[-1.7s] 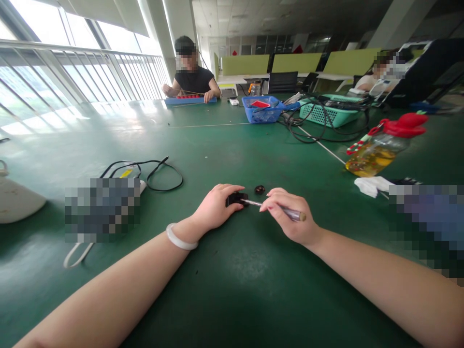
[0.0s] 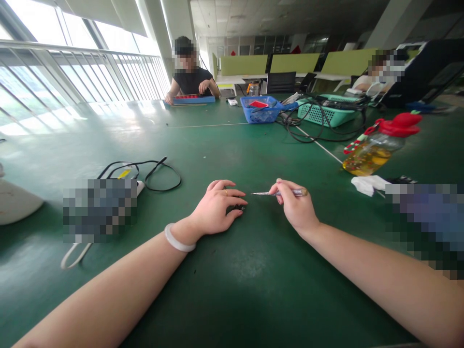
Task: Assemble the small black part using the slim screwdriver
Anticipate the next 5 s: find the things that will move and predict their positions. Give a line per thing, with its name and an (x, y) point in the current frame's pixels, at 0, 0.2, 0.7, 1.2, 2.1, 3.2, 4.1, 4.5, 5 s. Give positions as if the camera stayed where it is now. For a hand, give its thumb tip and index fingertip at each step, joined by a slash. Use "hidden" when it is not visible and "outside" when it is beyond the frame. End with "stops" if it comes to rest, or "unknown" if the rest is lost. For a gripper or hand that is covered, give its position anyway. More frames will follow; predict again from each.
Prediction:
slim screwdriver: (279, 193) (279, 193) (279, 193) (278, 193) (279, 194) (278, 194) (276, 198) (268, 217) (258, 224)
black plastic housing: (218, 193) (219, 193) (222, 194) (231, 201) (232, 199) (235, 197) (234, 196) (233, 198) (235, 199)
left hand: (242, 212)/(250, 205) (245, 212)/(248, 208) (236, 193)/(235, 187) (234, 195)/(241, 192) (234, 197)/(243, 194) (241, 202)/(244, 187) (238, 201)/(242, 188) (237, 204)/(241, 185) (237, 207)/(242, 187)
right hand: (276, 182)/(271, 197) (276, 182)/(271, 197) (275, 182)/(270, 197) (275, 183)/(270, 198) (274, 183)/(270, 198) (274, 184)/(269, 199) (272, 188)/(267, 203) (260, 217)/(257, 223) (250, 225)/(250, 228)

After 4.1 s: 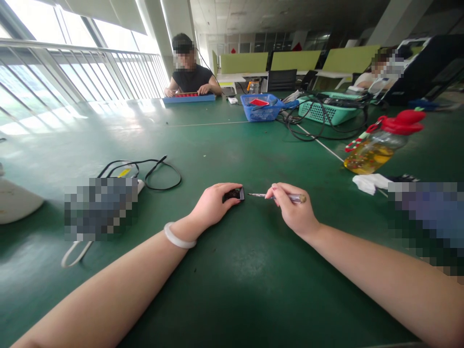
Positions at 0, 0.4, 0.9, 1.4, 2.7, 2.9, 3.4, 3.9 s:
slim screwdriver: (277, 196) (268, 216) (259, 223) (256, 225) (268, 196) (264, 200) (265, 207) (270, 201)
right hand: (273, 187)/(267, 201) (260, 216)/(258, 222) (250, 224)/(250, 227) (249, 226)/(249, 228) (261, 195)/(257, 198) (256, 200)/(252, 200) (255, 207)/(253, 212) (263, 201)/(256, 202)

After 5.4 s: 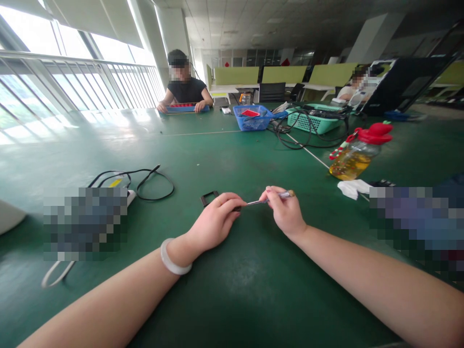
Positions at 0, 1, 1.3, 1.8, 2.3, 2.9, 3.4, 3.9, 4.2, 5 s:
slim screwdriver: (267, 199) (266, 200) (266, 200) (266, 200) (266, 200) (265, 201) (265, 201) (264, 222) (259, 222) (248, 228)
black plastic housing: (210, 199) hidden hidden hidden hidden (214, 197) (235, 201) (230, 207) (229, 207) (228, 205)
left hand: (236, 212)/(246, 207) (223, 198)/(231, 191) (224, 199)/(231, 193) (225, 201)/(235, 197) (227, 204)/(235, 196) (213, 199)/(220, 189) (238, 209)/(238, 191) (235, 214)/(235, 188) (231, 212)/(234, 190) (228, 209)/(231, 197)
right hand: (267, 188)/(261, 203) (265, 189)/(259, 204) (264, 189)/(258, 204) (264, 190)/(258, 204) (264, 190)/(258, 205) (263, 190)/(258, 205) (264, 190)/(258, 205) (258, 218)/(253, 226) (254, 221)/(249, 227) (245, 230)/(244, 232)

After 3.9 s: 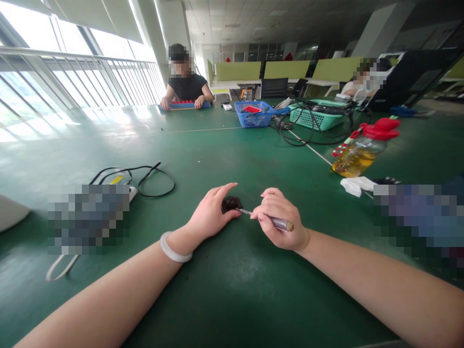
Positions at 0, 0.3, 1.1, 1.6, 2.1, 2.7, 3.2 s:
slim screwdriver: (265, 218) (260, 219) (249, 224) (251, 222) (251, 221) (248, 225) (250, 215)
left hand: (236, 211)/(236, 185) (232, 209)/(235, 187) (229, 205)/(232, 193) (230, 206)/(233, 193) (230, 205)/(233, 194) (228, 206)/(232, 195) (230, 205)/(232, 187)
right hand: (259, 215)/(254, 223) (255, 218)/(250, 224) (246, 226)/(245, 229) (247, 225)/(244, 228) (247, 223)/(245, 225) (244, 227)/(242, 228) (246, 217)/(242, 218)

